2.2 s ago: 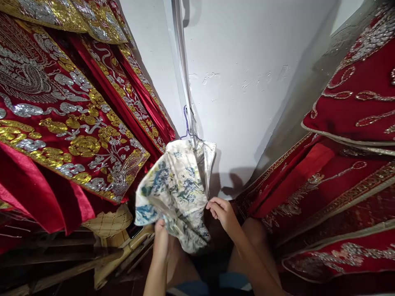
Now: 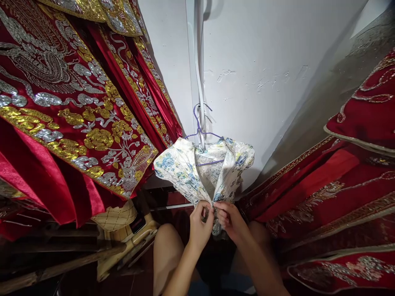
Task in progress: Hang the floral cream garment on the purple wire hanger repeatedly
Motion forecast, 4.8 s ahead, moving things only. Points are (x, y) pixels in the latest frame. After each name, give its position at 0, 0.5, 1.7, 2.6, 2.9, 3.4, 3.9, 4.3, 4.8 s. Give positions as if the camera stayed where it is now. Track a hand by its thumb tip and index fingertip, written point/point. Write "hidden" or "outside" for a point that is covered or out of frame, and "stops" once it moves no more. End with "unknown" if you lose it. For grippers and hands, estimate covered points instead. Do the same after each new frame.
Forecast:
floral cream garment: (202, 179) (200, 180) (202, 180) (201, 182) (206, 185) (203, 178) (217, 196) (227, 220) (226, 237)
left hand: (211, 209)/(212, 212) (209, 208)/(210, 212) (211, 208)/(211, 213) (205, 176)/(207, 170) (209, 151)/(209, 155) (141, 159)/(145, 167) (189, 178)/(189, 182) (224, 187)/(225, 191) (220, 233)/(220, 233)
right hand: (216, 203)/(218, 208) (213, 197)/(217, 202) (208, 167)/(216, 170) (214, 150)/(221, 150) (211, 154)/(218, 158) (215, 183)/(221, 187) (232, 207)/(240, 217) (231, 210)/(229, 207) (227, 208)/(228, 208)

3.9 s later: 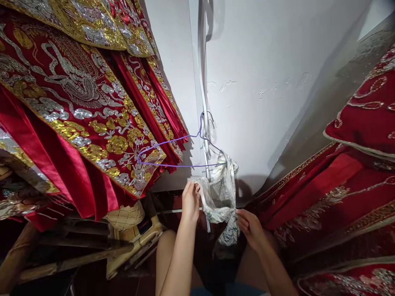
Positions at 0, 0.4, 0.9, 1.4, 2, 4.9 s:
floral cream garment: (221, 199) (230, 222) (228, 239) (208, 210) (202, 198) (210, 189)
purple wire hanger: (191, 150) (191, 150) (191, 150) (191, 150) (208, 151) (226, 131)
left hand: (194, 181)/(194, 184) (226, 189)/(227, 193) (223, 235)/(223, 236) (187, 221)/(186, 230) (174, 168)/(177, 163) (170, 190)/(187, 186)
right hand: (236, 210)/(244, 221) (235, 213)/(232, 210) (230, 210)/(231, 210) (214, 159)/(213, 164) (215, 167)/(219, 173) (258, 152)/(251, 155)

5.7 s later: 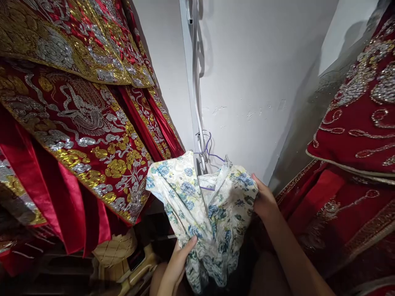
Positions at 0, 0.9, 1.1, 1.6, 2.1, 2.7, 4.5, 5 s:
floral cream garment: (204, 214) (207, 223) (200, 220) (193, 215) (197, 210) (211, 202) (226, 221) (231, 247)
left hand: (193, 236)/(190, 226) (206, 262)/(199, 240) (206, 258)/(200, 240) (204, 256)/(202, 243) (191, 240)/(180, 236) (221, 240)/(225, 239) (192, 206)/(192, 207) (231, 211)/(233, 215)
right hand: (249, 177)/(240, 179) (272, 203)/(265, 201) (258, 223)/(252, 227) (211, 230)/(215, 240) (218, 233)/(221, 242) (217, 188)/(219, 196) (237, 225)/(242, 235) unknown

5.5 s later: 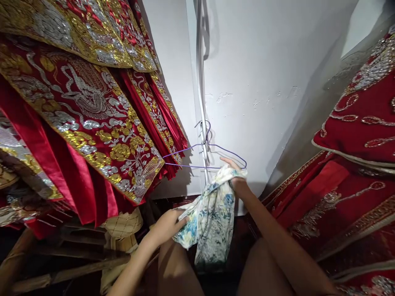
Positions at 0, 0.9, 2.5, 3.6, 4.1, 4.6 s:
floral cream garment: (213, 215) (209, 195) (221, 196) (178, 221) (188, 211) (195, 204)
purple wire hanger: (206, 154) (222, 151) (211, 148) hidden hidden (206, 155)
left hand: (192, 216)/(186, 226) (178, 171)/(178, 177) (178, 164)/(179, 162) unknown

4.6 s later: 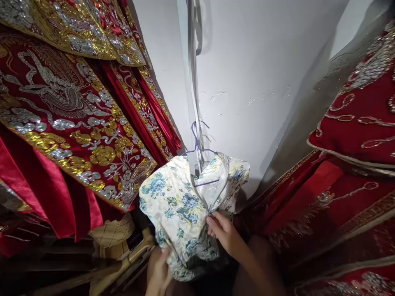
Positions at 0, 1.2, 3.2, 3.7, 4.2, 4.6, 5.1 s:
floral cream garment: (188, 210) (206, 191) (212, 212) (222, 260) (207, 238) (191, 216) (196, 211)
purple wire hanger: (199, 156) (199, 156) (199, 156) (199, 156) (199, 156) (199, 156) (206, 160)
right hand: (207, 218)/(210, 229) (211, 221)/(208, 231) (218, 228)/(223, 240) (215, 233)/(213, 230) (228, 203)/(222, 205) (216, 174)/(215, 175) (223, 181)/(228, 185)

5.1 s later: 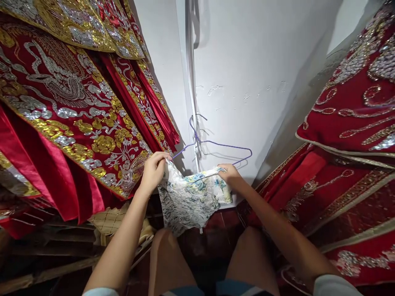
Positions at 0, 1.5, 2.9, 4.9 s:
floral cream garment: (191, 197) (207, 188) (200, 189) (202, 179)
purple wire hanger: (202, 151) (195, 145) (206, 135) (202, 141)
left hand: (162, 159)/(171, 159) (165, 159)/(168, 160) (158, 168)/(178, 168) (204, 211)/(209, 212)
right hand: (218, 171)/(223, 174) (241, 155)/(232, 156) (253, 151)/(249, 154) (207, 167)/(213, 176)

